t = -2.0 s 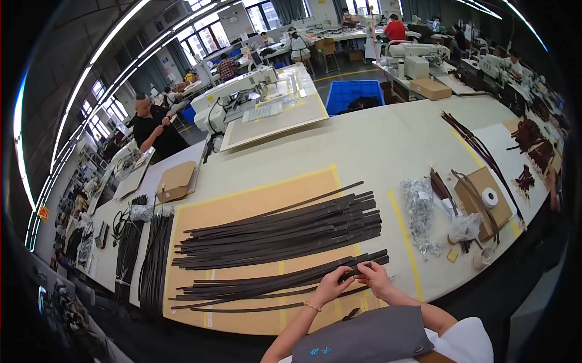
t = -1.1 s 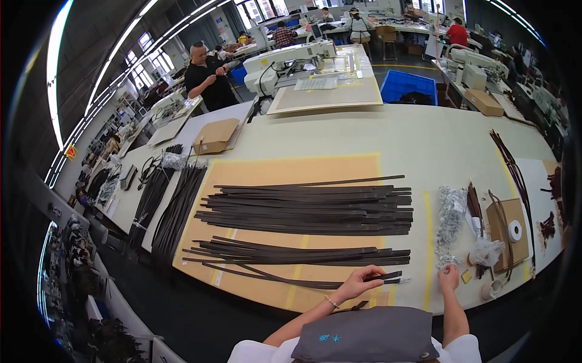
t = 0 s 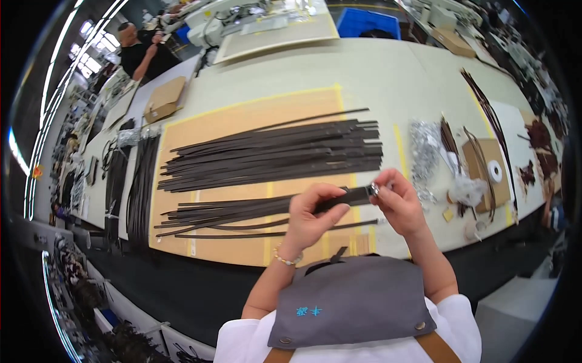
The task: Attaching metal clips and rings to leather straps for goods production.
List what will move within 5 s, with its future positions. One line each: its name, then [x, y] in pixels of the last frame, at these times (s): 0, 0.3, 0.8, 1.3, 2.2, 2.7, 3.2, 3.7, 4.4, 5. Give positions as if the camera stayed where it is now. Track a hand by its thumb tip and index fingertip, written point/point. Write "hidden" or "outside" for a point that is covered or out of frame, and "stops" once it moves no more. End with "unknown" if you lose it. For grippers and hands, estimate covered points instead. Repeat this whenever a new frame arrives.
dark leather strap: [268, 224] [277, 220] [283, 221] [291, 224] [299, 228] [296, 234] [297, 234] [297, 234] [300, 229] [302, 226]
metal swivel clip with ring: [375, 189] [387, 194] [380, 204] [375, 221] [385, 232] [383, 230] [384, 230] [382, 231] [383, 235] [379, 236]
left hand: [344, 207]/[340, 191] [349, 211]/[347, 196] [354, 218]/[353, 203] [364, 226]/[365, 215] [365, 242]/[369, 230] [360, 241]/[357, 231] [362, 241]/[361, 232] [364, 241]/[363, 232] [364, 245]/[364, 238] [362, 247]/[364, 238]
right hand: [380, 189]/[378, 180] [394, 192]/[388, 185] [387, 203]/[379, 197] [384, 221]/[376, 211] [369, 240]/[370, 237] [370, 233]/[370, 239] [370, 234]/[373, 239] [369, 237]/[373, 241] [370, 241]/[374, 242] [369, 241]/[368, 243]

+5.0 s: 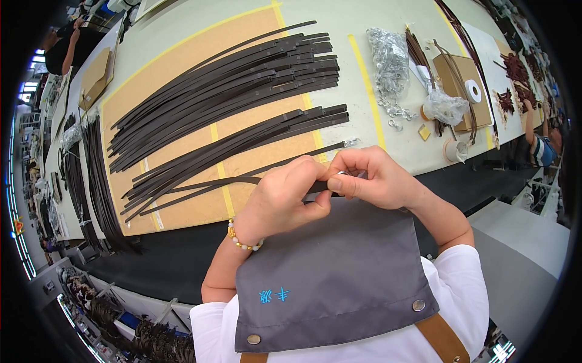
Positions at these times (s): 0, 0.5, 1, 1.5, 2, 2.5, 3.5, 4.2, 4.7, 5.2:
dark leather strap: [236, 180] [238, 178] [239, 186] [245, 185] [281, 174] [311, 166] [329, 162] stops
metal swivel clip with ring: [346, 173] [350, 176] [348, 178] [351, 180] [381, 159] [392, 150] stops
small yellow block: [425, 132] [425, 132] [425, 132] [425, 132] [425, 132] [425, 131] [385, 151] stops
left hand: [326, 190]/[325, 180] [327, 191]/[328, 181] [314, 192]/[327, 167] [319, 196]/[323, 167] [349, 172]/[352, 163] [360, 165]/[370, 154] stops
right hand: [333, 183]/[333, 185] [332, 185]/[334, 186] [335, 185]/[337, 186] [334, 188]/[337, 190] [369, 161]/[369, 162] [424, 135]/[432, 132] [381, 154]/[385, 155] [380, 155]/[384, 155] [382, 152]/[387, 150] [380, 154]/[383, 153]

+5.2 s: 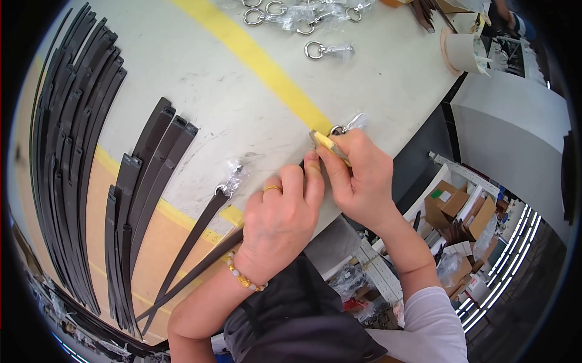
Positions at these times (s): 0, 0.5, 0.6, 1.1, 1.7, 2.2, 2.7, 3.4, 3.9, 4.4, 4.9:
small yellow block: [329, 146] [338, 165] [351, 151] [330, 137] [344, 154] [326, 132] [322, 137] [324, 135] [331, 147] [338, 163] [358, 152]
right hand: [322, 150]/[331, 147] [334, 167]/[337, 161] [337, 162]/[341, 156] [325, 148]/[331, 142] [333, 169]/[337, 159] [326, 149]/[334, 141] [320, 147]/[326, 143] [316, 143]/[324, 141] [326, 156]/[333, 149] [335, 171]/[340, 162] [342, 160]/[348, 151]

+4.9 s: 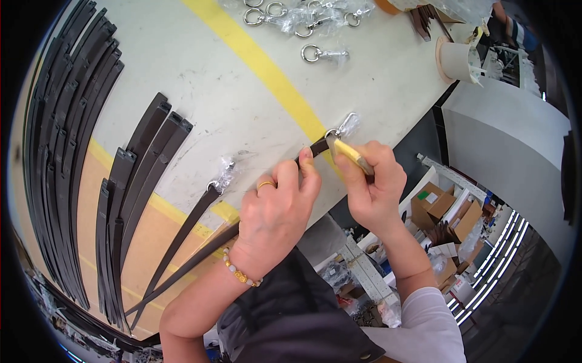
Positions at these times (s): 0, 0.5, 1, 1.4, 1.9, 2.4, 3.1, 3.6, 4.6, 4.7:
dark leather strap: [216, 243] [219, 242] [218, 243] [220, 243] [221, 243] [222, 242] [206, 250] outside hidden hidden
small yellow block: [350, 154] [326, 148] [332, 164] [337, 172] [347, 158] [332, 155] [393, 90] [405, 65] stops
left hand: [286, 183]/[298, 156] [297, 175]/[300, 163] [283, 184]/[300, 156] [281, 185]/[299, 156] [290, 178]/[300, 160] [291, 178]/[303, 155] [282, 186]/[298, 152] outside unknown
right hand: [334, 161]/[340, 152] [325, 154]/[330, 150] [329, 170]/[336, 165] [333, 172]/[337, 170] [335, 163]/[343, 160] [328, 157]/[334, 156] [387, 106]/[402, 91] outside/[306, 340] unknown

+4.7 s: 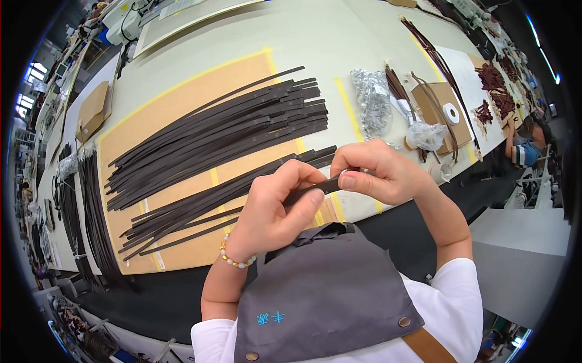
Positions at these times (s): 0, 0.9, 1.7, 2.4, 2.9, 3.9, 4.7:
dark leather strap: [223, 214] [235, 227] [231, 229] [240, 231] [258, 234] [251, 253] [331, 209]
metal swivel clip with ring: hidden hidden [361, 187] [363, 180] [366, 190] [370, 207] hidden
left hand: [315, 186]/[316, 183] [330, 202]/[327, 194] [309, 206]/[306, 202] [322, 203]/[315, 185] [333, 219]/[332, 225] [350, 222]/[354, 210] [313, 221]/[310, 222]
right hand: [342, 183]/[340, 181] [349, 186]/[349, 189] [351, 200]/[353, 194] [356, 189]/[347, 170] [349, 222]/[357, 217] [376, 201]/[366, 190] [416, 176]/[413, 181]

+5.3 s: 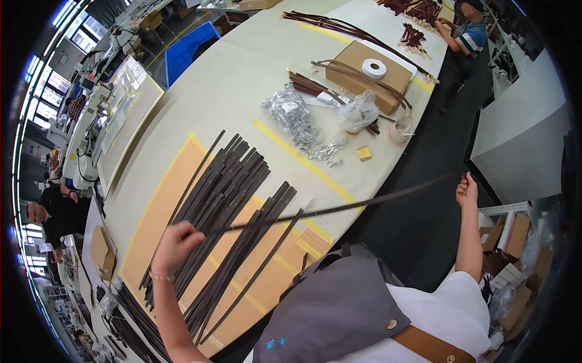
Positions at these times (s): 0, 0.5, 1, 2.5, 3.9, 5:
dark leather strap: [323, 211] [314, 110] [327, 119] [329, 98] [245, 142] [245, 142]
dark leather strap: hidden hidden hidden [247, 253] [217, 306] [225, 301]
metal swivel clip with ring: hidden hidden hidden hidden [269, 254] [281, 253]
left hand: [201, 233]/[192, 235] [241, 119]/[237, 103] [282, 267]/[273, 257] [254, 245]/[250, 243] [266, 266]/[254, 260] [281, 271]/[265, 265]
right hand: [469, 169]/[465, 176] [396, 172]/[391, 173] [394, 162]/[392, 169] [412, 123]/[416, 124] [272, 243]/[260, 240] [281, 262]/[284, 261]

